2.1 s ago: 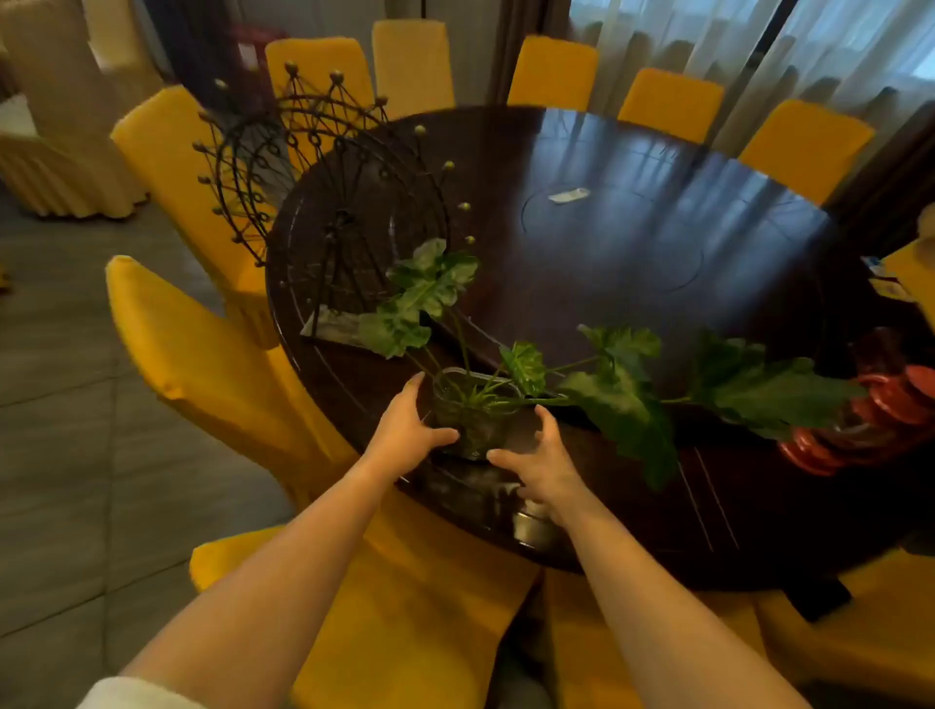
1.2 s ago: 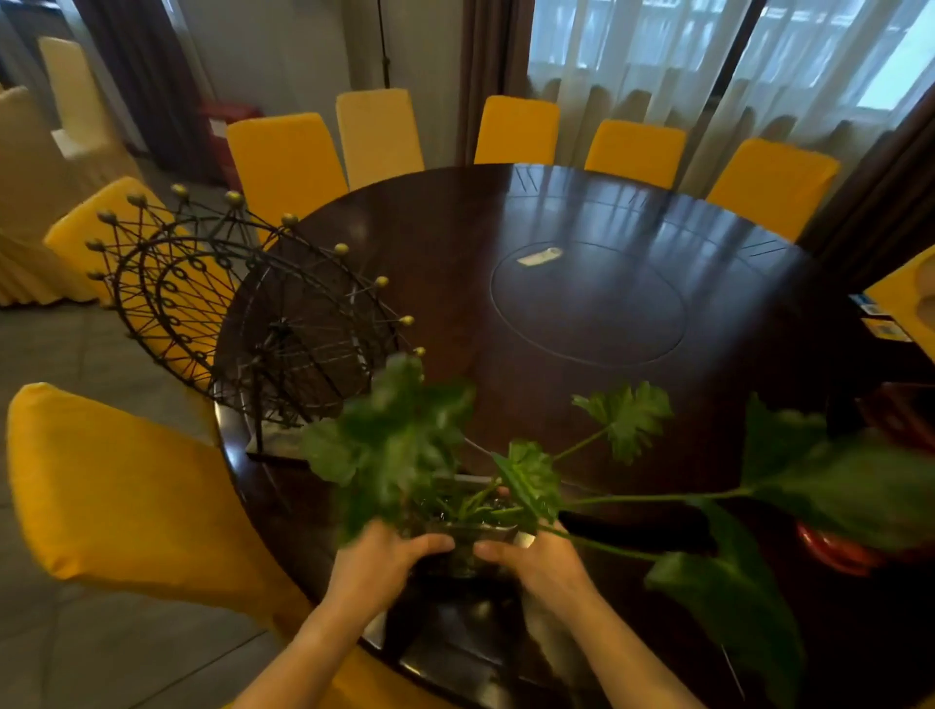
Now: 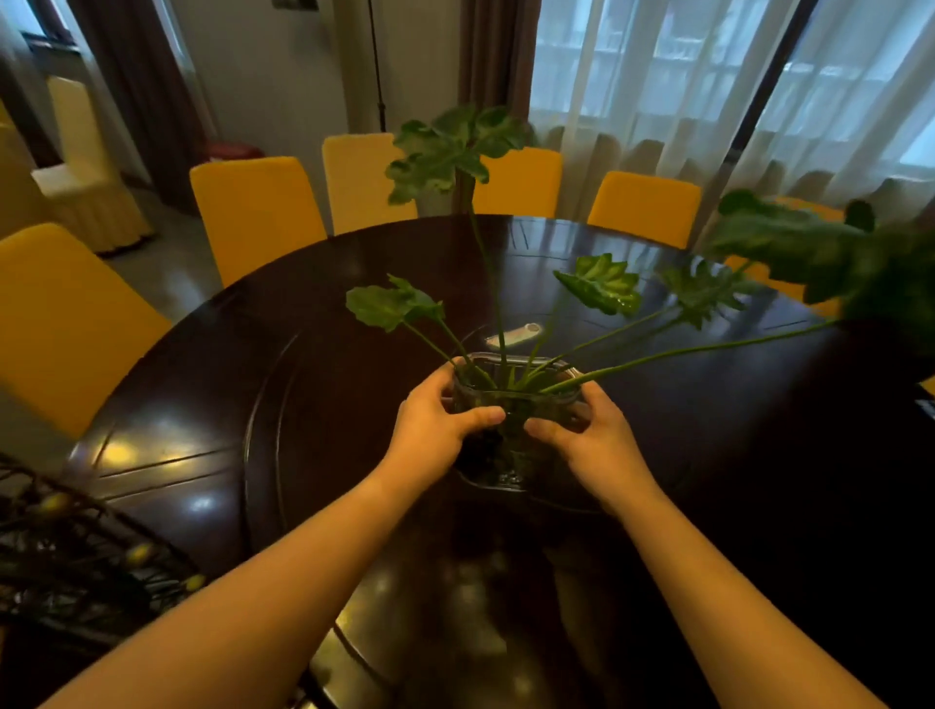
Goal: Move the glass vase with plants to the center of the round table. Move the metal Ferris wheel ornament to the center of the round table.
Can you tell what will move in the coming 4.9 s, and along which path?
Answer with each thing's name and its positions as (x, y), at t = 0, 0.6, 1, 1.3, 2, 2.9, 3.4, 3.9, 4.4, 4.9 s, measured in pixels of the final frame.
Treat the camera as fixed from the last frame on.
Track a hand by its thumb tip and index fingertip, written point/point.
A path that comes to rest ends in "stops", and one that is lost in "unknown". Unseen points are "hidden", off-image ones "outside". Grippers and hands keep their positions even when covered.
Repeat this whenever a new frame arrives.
glass vase with green plant: (511, 421) (491, 389) (531, 388) (545, 375) (577, 364) stops
left hand: (503, 410)/(485, 362) (483, 382)/(471, 348) (524, 376)/(521, 341) (539, 360)/(533, 330) (573, 349)/(567, 327) (588, 352)/(577, 329) (588, 354)/(560, 331) (545, 399)/(513, 352) (480, 651)/(440, 551) outside
right hand: (522, 422)/(543, 383) (501, 388)/(515, 359) (541, 390)/(558, 352) (544, 378)/(567, 341) (577, 360)/(606, 326) (587, 364)/(614, 339) (586, 364)/(614, 342) (572, 415)/(635, 369) (485, 628)/(550, 540) outside

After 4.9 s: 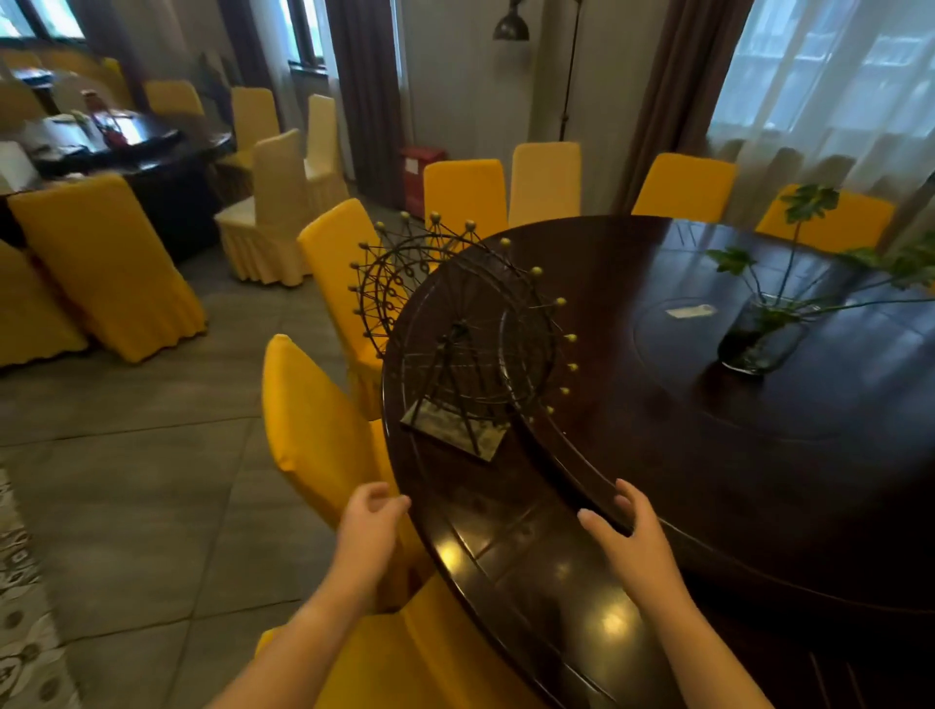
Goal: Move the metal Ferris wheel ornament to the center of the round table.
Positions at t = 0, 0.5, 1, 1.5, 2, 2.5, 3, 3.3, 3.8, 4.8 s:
metal Ferris wheel ornament: (460, 327) (460, 327) (460, 327) (462, 322) (461, 325) (458, 325) (436, 329) (443, 298) (567, 268) (739, 290)
left hand: (402, 499)/(390, 488) (373, 273)/(351, 276) (381, 242)/(365, 254) (402, 286)/(386, 265) (396, 277)/(381, 262) (400, 267)/(395, 253) (370, 261)/(362, 244) (364, 225)/(351, 212) (487, 170)/(462, 161) (668, 227)/(640, 216)
right hand: (581, 512)/(614, 478) (555, 338)/(600, 310) (535, 345)/(567, 316) (522, 351)/(554, 323) (532, 357)/(556, 330) (530, 370)/(555, 348) (518, 368)/(543, 341) (541, 333)/(568, 299) (688, 300)/(739, 237) (877, 265)/(886, 269)

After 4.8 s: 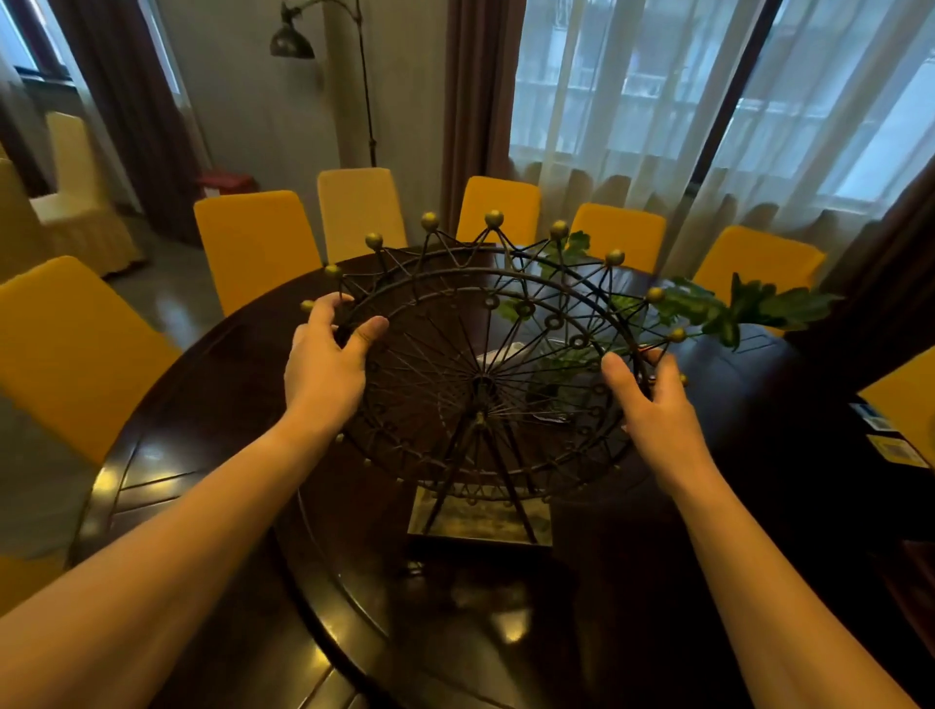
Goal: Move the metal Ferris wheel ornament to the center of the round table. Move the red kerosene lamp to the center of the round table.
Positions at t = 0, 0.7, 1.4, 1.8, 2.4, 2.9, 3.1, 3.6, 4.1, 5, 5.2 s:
metal Ferris wheel ornament: (484, 383) (487, 363) stops
left hand: (375, 312)/(347, 294) (400, 315)/(374, 308) (398, 318)/(372, 312) (393, 321)/(358, 308) (403, 398)/(353, 345) outside outside outside outside outside/(906, 674) outside
right hand: (610, 355)/(629, 343) (593, 321)/(600, 323) (576, 323)/(601, 313) (585, 334)/(624, 305) (572, 413)/(625, 371) outside outside unknown

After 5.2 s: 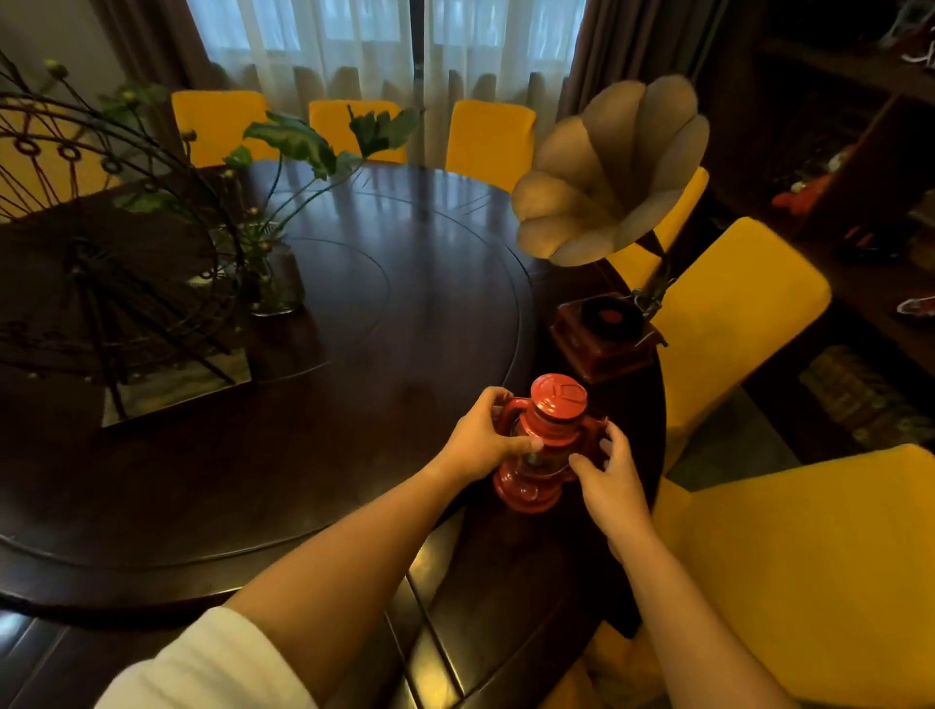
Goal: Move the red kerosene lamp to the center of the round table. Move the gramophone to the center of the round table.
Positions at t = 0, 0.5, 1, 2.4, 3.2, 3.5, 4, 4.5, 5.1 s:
red kerosene lamp: (544, 444) (545, 466) (492, 511) (127, 488) (127, 495) (131, 492) stops
left hand: (544, 444)/(518, 402) (538, 449)/(523, 435) (478, 497)/(460, 472) (60, 479)/(37, 443) (51, 492)/(26, 459) (53, 497)/(3, 465) (78, 593)/outside unknown
right hand: (572, 454)/(603, 420) (561, 458)/(593, 425) (501, 506)/(545, 454) (94, 502)/(155, 426) (90, 515)/(157, 433) (99, 527)/(171, 420) (269, 581)/(344, 459) unknown

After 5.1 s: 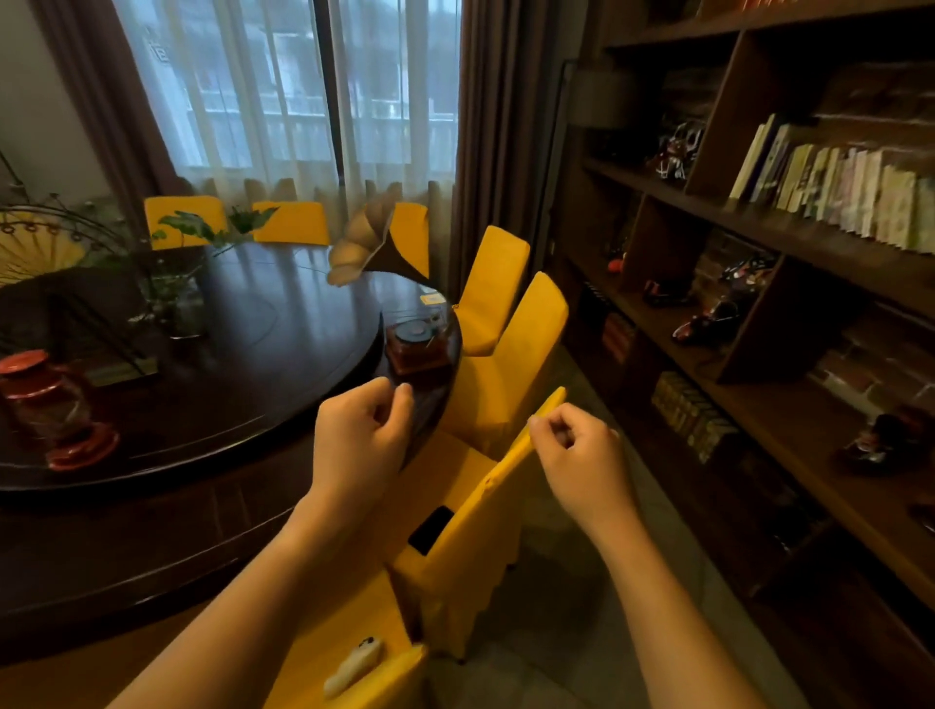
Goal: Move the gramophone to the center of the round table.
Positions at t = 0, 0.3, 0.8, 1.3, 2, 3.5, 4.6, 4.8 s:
gramophone with brass horn: (392, 285) (392, 285) (392, 285) (392, 285) (392, 285) (378, 298) (341, 251) (318, 250)
left hand: (405, 384)/(385, 427) (514, 312)/(511, 342) (529, 289)/(532, 307) (497, 286)/(489, 290) (423, 324)/(412, 337) (407, 335)/(403, 343) (381, 295)/(382, 302) (361, 294)/(364, 301)
right hand: (534, 416)/(544, 452) (589, 332)/(597, 355) (594, 284)/(604, 297) (535, 273)/(532, 272) (451, 289)/(446, 284) (440, 305)/(445, 307) (412, 259)/(418, 264) (386, 257)/(392, 263)

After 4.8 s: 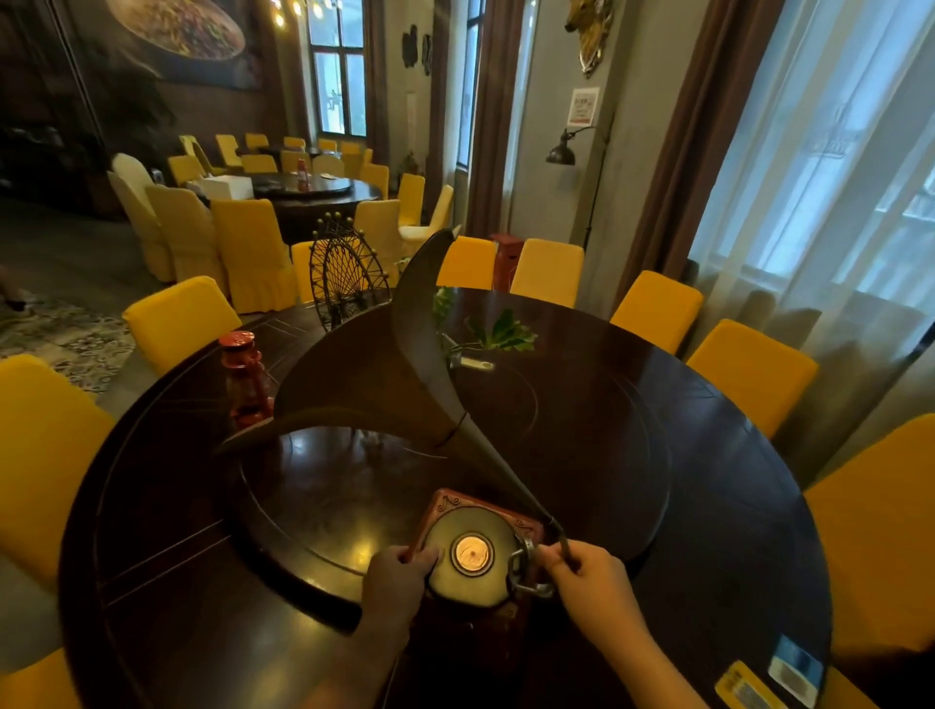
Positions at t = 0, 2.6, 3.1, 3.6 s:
gramophone with brass horn: (446, 431) hidden hidden (479, 374)

